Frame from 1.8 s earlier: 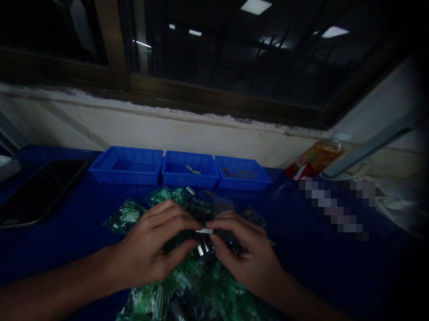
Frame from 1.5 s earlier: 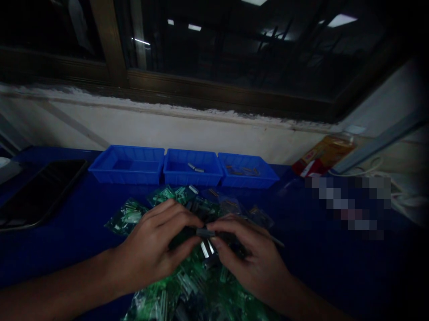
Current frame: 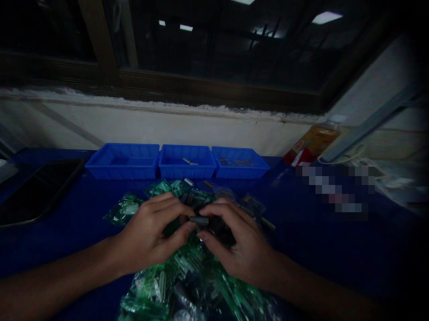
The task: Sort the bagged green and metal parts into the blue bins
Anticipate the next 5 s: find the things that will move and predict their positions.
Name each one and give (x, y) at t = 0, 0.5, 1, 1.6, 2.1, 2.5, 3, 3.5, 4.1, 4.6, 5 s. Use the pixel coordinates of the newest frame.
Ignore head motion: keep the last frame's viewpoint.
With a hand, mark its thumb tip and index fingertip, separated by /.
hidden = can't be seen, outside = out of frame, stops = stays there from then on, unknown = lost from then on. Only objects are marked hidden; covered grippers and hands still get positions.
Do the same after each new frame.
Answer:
small gray metal part: (199, 220) (198, 219) (208, 160) (203, 161) (203, 161) (203, 161) (203, 161) (203, 161) (203, 161) (203, 161) hidden
small gray metal part: hidden hidden hidden (193, 207) (186, 214) (186, 212) (184, 217) (185, 215) (187, 216) (184, 217) (199, 150)
left hand: (190, 226)/(195, 223) (190, 223)/(195, 219) (165, 213)/(175, 207) (162, 206)/(174, 200) (178, 213)/(186, 203) (179, 212)/(184, 212) (181, 222)/(183, 217) (181, 221)/(185, 210) (179, 214)/(181, 217) (179, 212)/(177, 224) (166, 208)/(179, 203)
right hand: (203, 232)/(200, 215) (202, 230)/(200, 217) (212, 166)/(215, 158) (196, 215)/(192, 204) (188, 219)/(189, 216) (184, 226)/(189, 214) (191, 217)/(192, 221) (190, 220)/(190, 217) (191, 221)/(189, 216) (187, 225)/(185, 216) (203, 153)/(205, 155)

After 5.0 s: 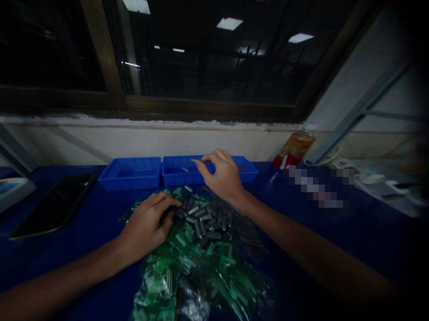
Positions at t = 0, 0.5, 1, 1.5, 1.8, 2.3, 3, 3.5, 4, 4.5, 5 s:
small gray metal part: (196, 160) (190, 169) stops
small gray metal part: hidden (181, 207) (186, 213) (186, 216) (186, 217) (185, 215) (185, 216) (186, 217) (204, 163) hidden hidden
left hand: (171, 212)/(182, 207) (177, 209)/(179, 210) (178, 217)/(185, 208) (180, 218)/(183, 218) (181, 223)/(184, 214) (181, 220)/(184, 214) (181, 224)/(185, 213) (178, 216)/(174, 226) (180, 222)/(184, 220) (179, 216)/(184, 218) (170, 212)/(184, 207)
right hand: (199, 163)/(201, 164) (195, 216)/(192, 204) (191, 217)/(190, 214) (191, 221)/(189, 215) (191, 219)/(191, 218) (190, 219)/(191, 216) (190, 220)/(190, 216) (190, 222)/(188, 217) (206, 165)/(208, 165) (195, 220)/(195, 213) (197, 224)/(194, 220)

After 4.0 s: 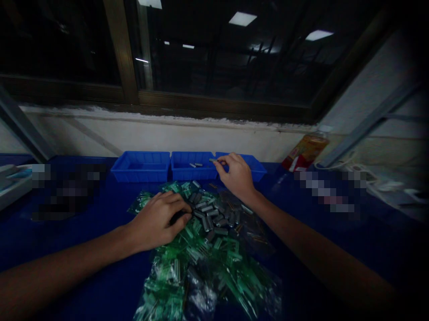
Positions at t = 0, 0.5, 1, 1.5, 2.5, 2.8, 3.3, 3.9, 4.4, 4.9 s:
small gray metal part: hidden hidden hidden (193, 205) (194, 210) (194, 210) (194, 209) (195, 212) (196, 216) (195, 212)
left hand: (189, 216)/(192, 215) (188, 210)/(192, 212) (179, 206)/(192, 202) (185, 205)/(191, 203) (188, 213)/(190, 211) (188, 208)/(189, 212) (188, 212)/(190, 209) (162, 184)/(176, 179) (192, 222)/(195, 212) (190, 208)/(186, 218)
right hand: (215, 162)/(217, 163) (204, 215)/(203, 208) (205, 219)/(202, 214) (200, 211)/(196, 204) (197, 216)/(193, 209) (198, 217)/(193, 210) (197, 215)/(198, 207) (202, 208)/(204, 219) (203, 208)/(202, 218) (195, 218)/(195, 208)

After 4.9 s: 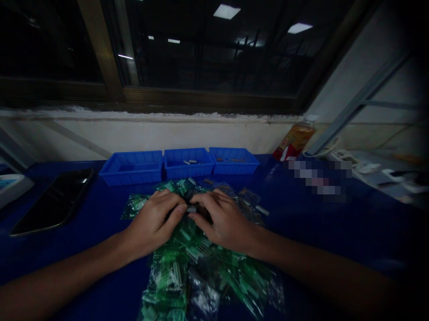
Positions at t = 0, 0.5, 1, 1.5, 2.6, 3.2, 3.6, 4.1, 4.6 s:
small gray metal part: (191, 210) (191, 205) (209, 157) (211, 159) hidden hidden hidden hidden hidden
left hand: (186, 206)/(183, 216) (187, 208)/(188, 208) (186, 205)/(188, 204) (173, 208)/(173, 207) (163, 214)/(173, 203) (161, 215)/(160, 215) (160, 222)/(166, 211) (159, 217)/(170, 210) (171, 206)/(172, 202)
right hand: (191, 215)/(191, 206) (193, 214)/(194, 206) (210, 160)/(210, 158) (212, 159)/(214, 162) (186, 206)/(184, 204) (184, 210)/(183, 206) (179, 211)/(178, 207) (179, 211)/(178, 207) (179, 208)/(176, 193)

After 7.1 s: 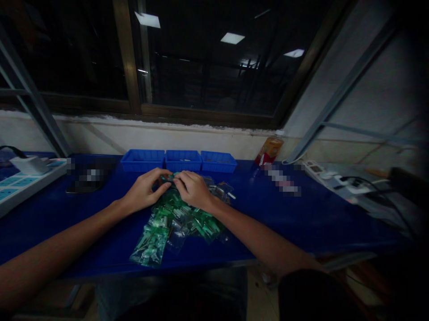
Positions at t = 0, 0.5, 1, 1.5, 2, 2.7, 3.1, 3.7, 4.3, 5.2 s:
left hand: (170, 184)/(171, 176) (167, 179)/(167, 182) (168, 183)/(170, 177) (167, 179)/(167, 179) (166, 178)/(166, 183) (167, 179)/(167, 184) (169, 185)/(170, 179) (168, 182)/(170, 176) (166, 179)/(167, 183) (166, 179)/(167, 184)

